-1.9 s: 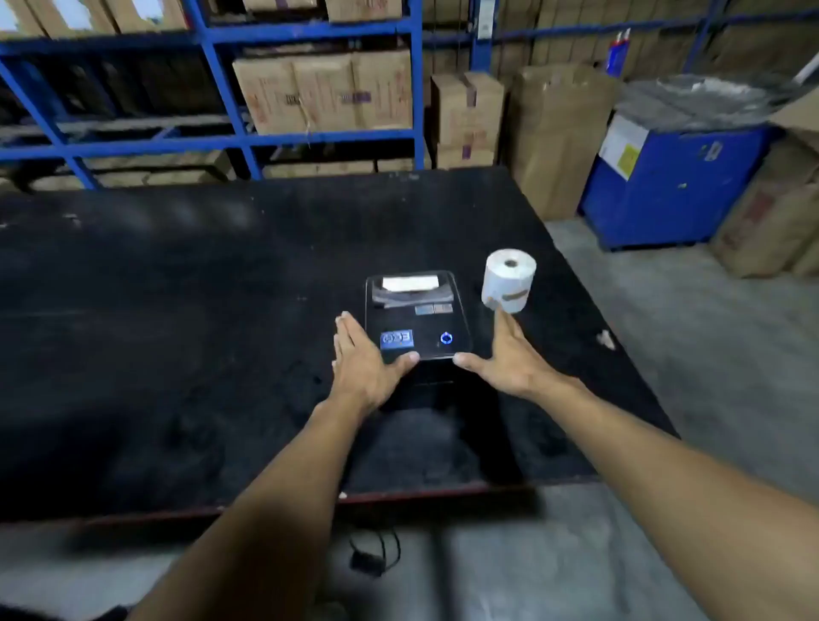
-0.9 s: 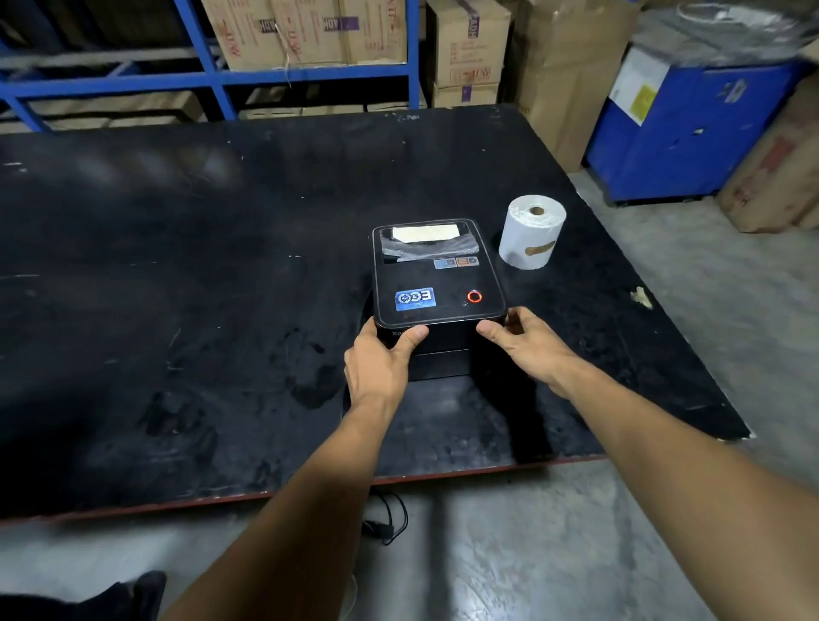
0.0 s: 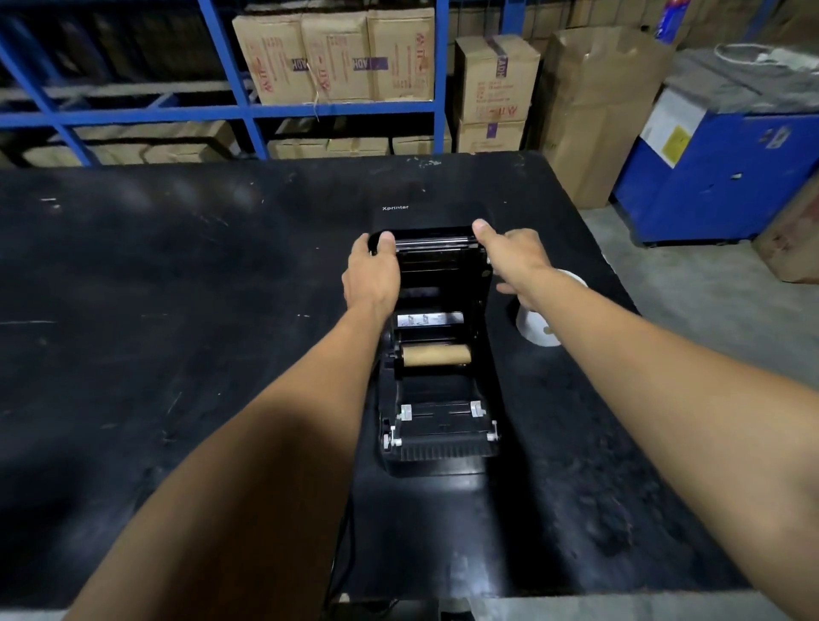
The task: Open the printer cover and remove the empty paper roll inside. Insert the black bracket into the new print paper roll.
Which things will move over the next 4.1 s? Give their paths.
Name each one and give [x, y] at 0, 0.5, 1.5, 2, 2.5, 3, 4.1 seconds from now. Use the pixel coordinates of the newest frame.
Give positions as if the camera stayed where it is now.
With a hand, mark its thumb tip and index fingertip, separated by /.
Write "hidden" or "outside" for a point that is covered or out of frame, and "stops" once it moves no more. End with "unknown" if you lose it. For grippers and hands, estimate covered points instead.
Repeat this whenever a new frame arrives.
empty cardboard core: [436, 355] [436, 355] [434, 347] [462, 313] [578, 377] [619, 449] [615, 408]
black bracket spindle: [436, 356] [436, 356] [434, 347] [463, 316] [582, 381] [629, 448] [622, 400]
black bracket end plate: [475, 352] [475, 352] [473, 338] [513, 314] [634, 386] [699, 483] [691, 507]
black bracket end plate: [398, 356] [398, 356] [400, 336] [411, 303] [523, 370] hidden [600, 452]
left hand: [384, 235]/[370, 234] [375, 245]/[364, 231] [399, 346]/[396, 332] [422, 301]/[427, 322] [553, 352]/[540, 366] [587, 428]/[586, 437] [588, 400]/[586, 411]
right hand: [476, 220]/[484, 247] [476, 224]/[486, 247] [463, 349]/[468, 343] [498, 301]/[495, 306] [616, 363]/[599, 377] [672, 456]/[689, 464] [659, 404]/[658, 403]

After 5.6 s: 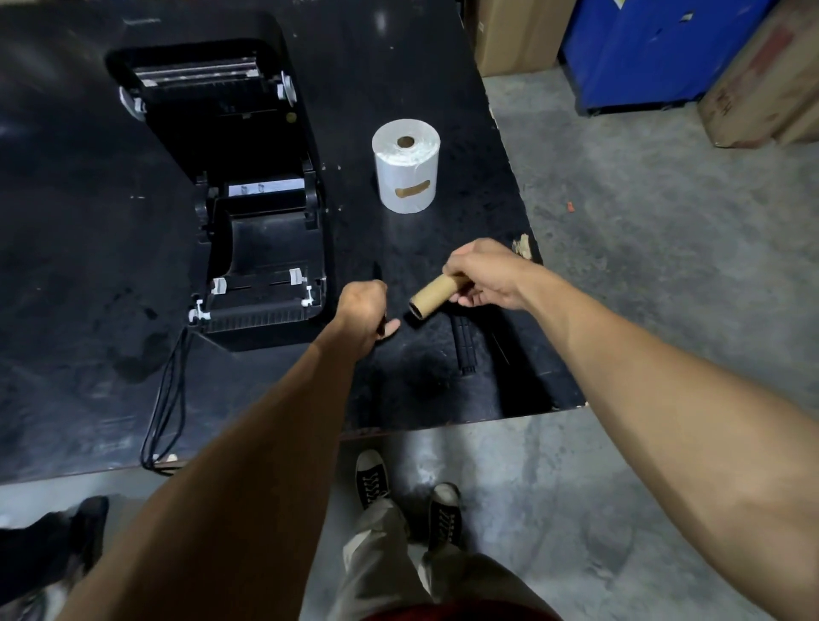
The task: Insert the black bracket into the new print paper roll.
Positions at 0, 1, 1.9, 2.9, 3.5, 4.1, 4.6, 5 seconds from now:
empty cardboard core: [436, 293] [429, 325] stops
white paper roll: [406, 165] [406, 165] [406, 165] [430, 155] [469, 147] [387, 154] [379, 167] [388, 137]
black bracket end plate: [380, 297] hidden hidden [383, 346] stops
brown tape strip: [412, 188] [412, 188] [412, 188] [418, 174] [471, 128] [392, 140] [378, 146] [387, 112]
left hand: [382, 292]/[390, 293] [389, 327]/[373, 311] [380, 175]/[375, 151] [393, 141]/[385, 163] [445, 133]/[453, 147] [370, 116]/[389, 133] [357, 132]/[377, 147] [367, 98]/[385, 118]
right hand: [448, 277]/[446, 274] [405, 312]/[426, 296] [470, 183]/[471, 172] [447, 142]/[454, 145] [505, 162]/[489, 180] [379, 92]/[378, 92] [371, 125]/[383, 127] [405, 88]/[400, 102]

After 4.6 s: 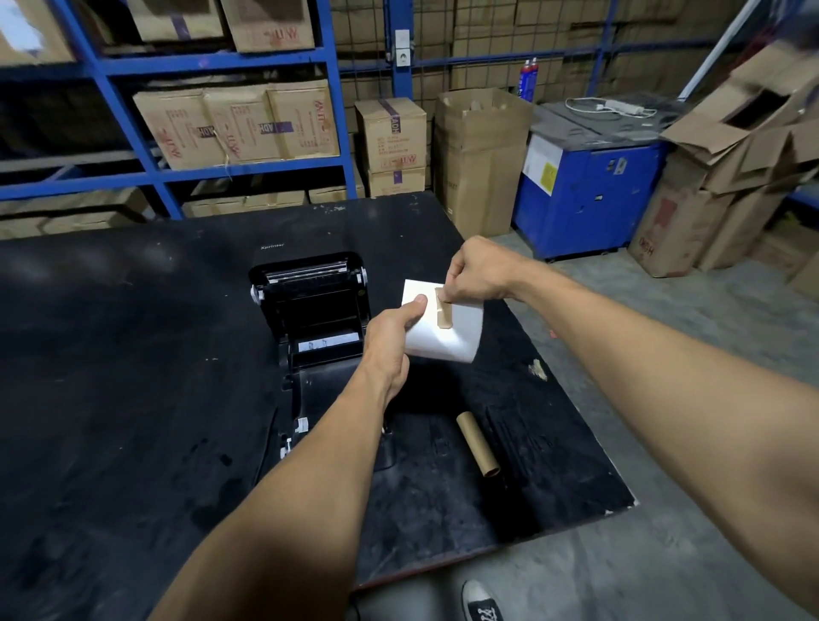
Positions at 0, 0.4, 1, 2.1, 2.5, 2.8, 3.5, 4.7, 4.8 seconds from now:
white paper roll: [443, 321] [445, 302] [443, 300] [434, 318] [435, 318] [437, 314] [431, 329] [448, 300] [445, 299]
black bracket spindle: [509, 446] [509, 446] [509, 446] [509, 446] [509, 446] [509, 446] [503, 450] [522, 285] [520, 280]
brown tape strip: [444, 309] [446, 288] [450, 284] [472, 342] [475, 362] stops
left hand: [430, 301]/[436, 308] [433, 281]/[437, 290] [431, 276]/[433, 284] [420, 300]/[411, 316] [421, 305]/[420, 316] [415, 299]/[418, 307] [410, 307]/[405, 321] [427, 274]/[425, 297] [424, 277]/[424, 298]
right hand: [440, 297]/[447, 297] [459, 275]/[454, 282] [444, 291]/[446, 276] [489, 344]/[477, 348] [495, 378]/[484, 366] [497, 364]/[488, 366] [493, 421]/[495, 404] [537, 271]/[566, 274] [535, 264]/[562, 266]

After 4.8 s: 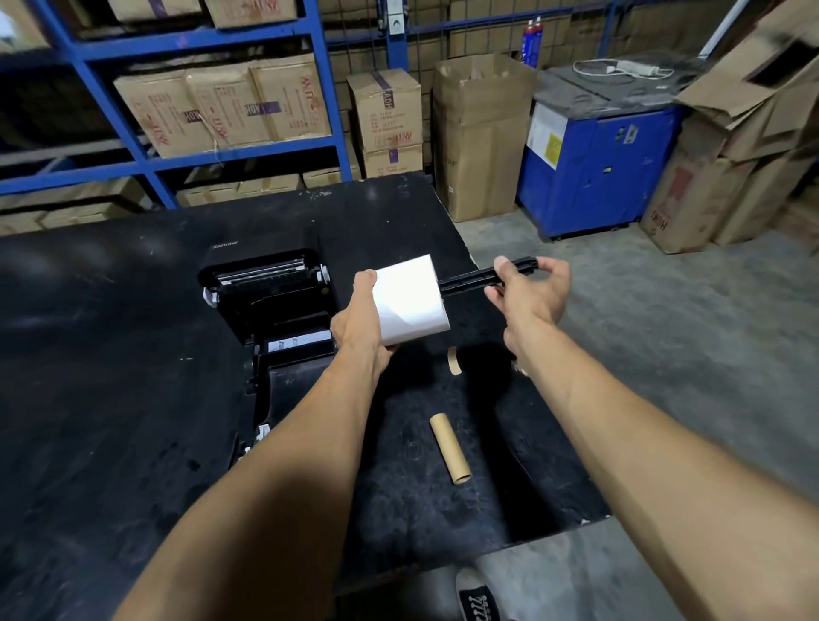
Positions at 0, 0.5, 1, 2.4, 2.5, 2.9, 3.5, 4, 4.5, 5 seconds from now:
white paper roll: [407, 300] [397, 293] [414, 289] [412, 306] [412, 307] [410, 304] [412, 301] [460, 306] [478, 314] [483, 318]
black bracket spindle: [488, 277] [472, 265] [450, 277] [447, 293] [448, 294] [444, 293] [453, 294] [417, 306] [438, 312] [443, 316]
black bracket end plate: hidden [521, 462] [521, 462] [500, 423] [502, 395] [465, 291] [462, 311] [500, 287] [518, 290] [521, 287]
left hand: [382, 276]/[384, 298] [369, 269]/[373, 285] [386, 265]/[393, 282] [380, 284]/[391, 299] [381, 285]/[391, 299] [379, 282]/[388, 296] [387, 279]/[382, 303] [410, 276]/[434, 301] [407, 427]/[384, 411] [403, 432]/[383, 422]
right hand: [503, 259]/[533, 260] [496, 252]/[514, 249] [461, 275]/[462, 274] [497, 432]/[516, 427] [489, 396]/[506, 406] [451, 283]/[459, 274] [446, 250]/[447, 283] [474, 273]/[489, 298] [490, 282]/[495, 306] [494, 287]/[501, 307]

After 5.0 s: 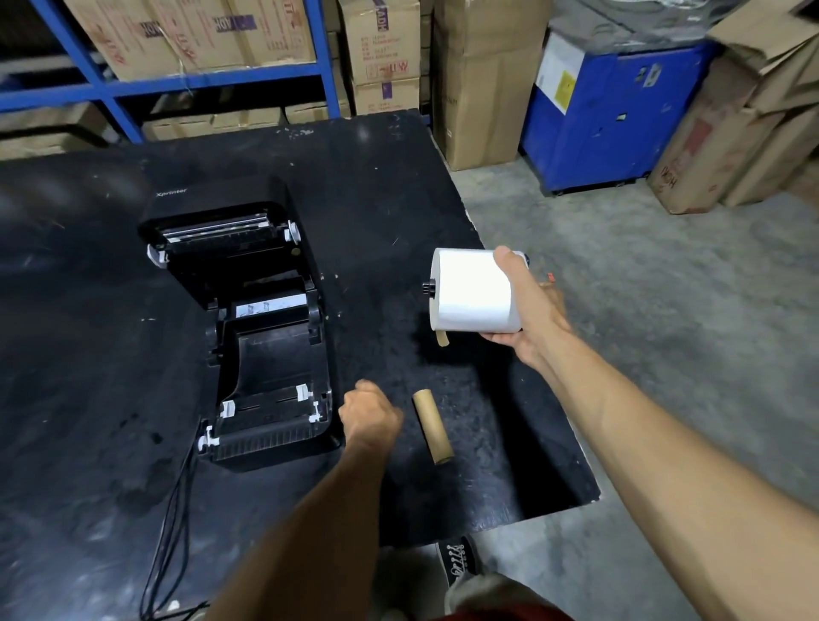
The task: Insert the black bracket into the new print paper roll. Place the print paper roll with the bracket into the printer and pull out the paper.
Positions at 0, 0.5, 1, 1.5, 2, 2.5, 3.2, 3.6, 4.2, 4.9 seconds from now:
white paper roll: [476, 291] [471, 290] [474, 295] [468, 289] [445, 256] [438, 256] [378, 259] [283, 298] [235, 324] [254, 331]
black bracket spindle: [430, 287] [426, 289] [427, 291] [422, 290] [391, 258] [383, 257] hidden hidden hidden hidden
black bracket end plate: [523, 262] [516, 267] [521, 271] [517, 265] [492, 224] [485, 232] [411, 285] hidden hidden hidden
black bracket end plate: hidden hidden [369, 401] [383, 306] [390, 251] [381, 248] [315, 269] hidden hidden hidden
left hand: [383, 408]/[362, 396] [390, 426]/[364, 395] [388, 418]/[352, 398] [389, 308]/[386, 326] [379, 263]/[386, 250] [376, 269]/[376, 255] [349, 258]/[340, 255] [248, 286]/[255, 292] [212, 313]/[208, 321] [228, 323]/[230, 331]
right hand: [491, 255]/[497, 278] [489, 256]/[500, 279] [491, 260]/[501, 281] [483, 252]/[491, 277] [461, 210]/[484, 241] [449, 206]/[471, 236] [404, 210]/[428, 236] [310, 282]/[316, 287] [257, 304]/[262, 314] [274, 312]/[283, 332]

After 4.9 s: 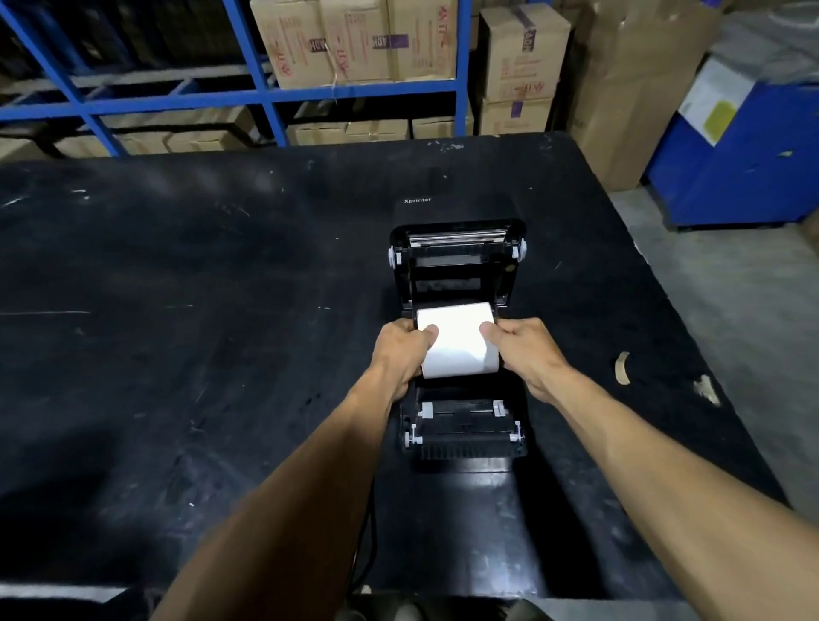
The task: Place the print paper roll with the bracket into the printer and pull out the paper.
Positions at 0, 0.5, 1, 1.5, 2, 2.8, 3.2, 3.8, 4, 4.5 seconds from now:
white paper roll: [457, 339] [458, 346] [457, 346] [455, 347] [456, 350] [457, 351] [455, 348] [458, 352] stops
left hand: [438, 328]/[432, 335] [445, 347]/[428, 338] [437, 357]/[431, 346] [438, 356]/[434, 344] [439, 357]/[436, 347] [440, 375]/[439, 345] [432, 386]/[434, 365] [440, 405]/[424, 415] [439, 408]/[425, 413] [432, 407]/[425, 403]
right hand: [480, 324]/[480, 345] [483, 336]/[477, 344] [485, 339]/[489, 335] [479, 340]/[487, 334] [484, 343]/[486, 349] [487, 370]/[479, 353] [495, 382]/[483, 371] [494, 404]/[481, 406] [492, 414]/[478, 413] [497, 425]/[477, 416]

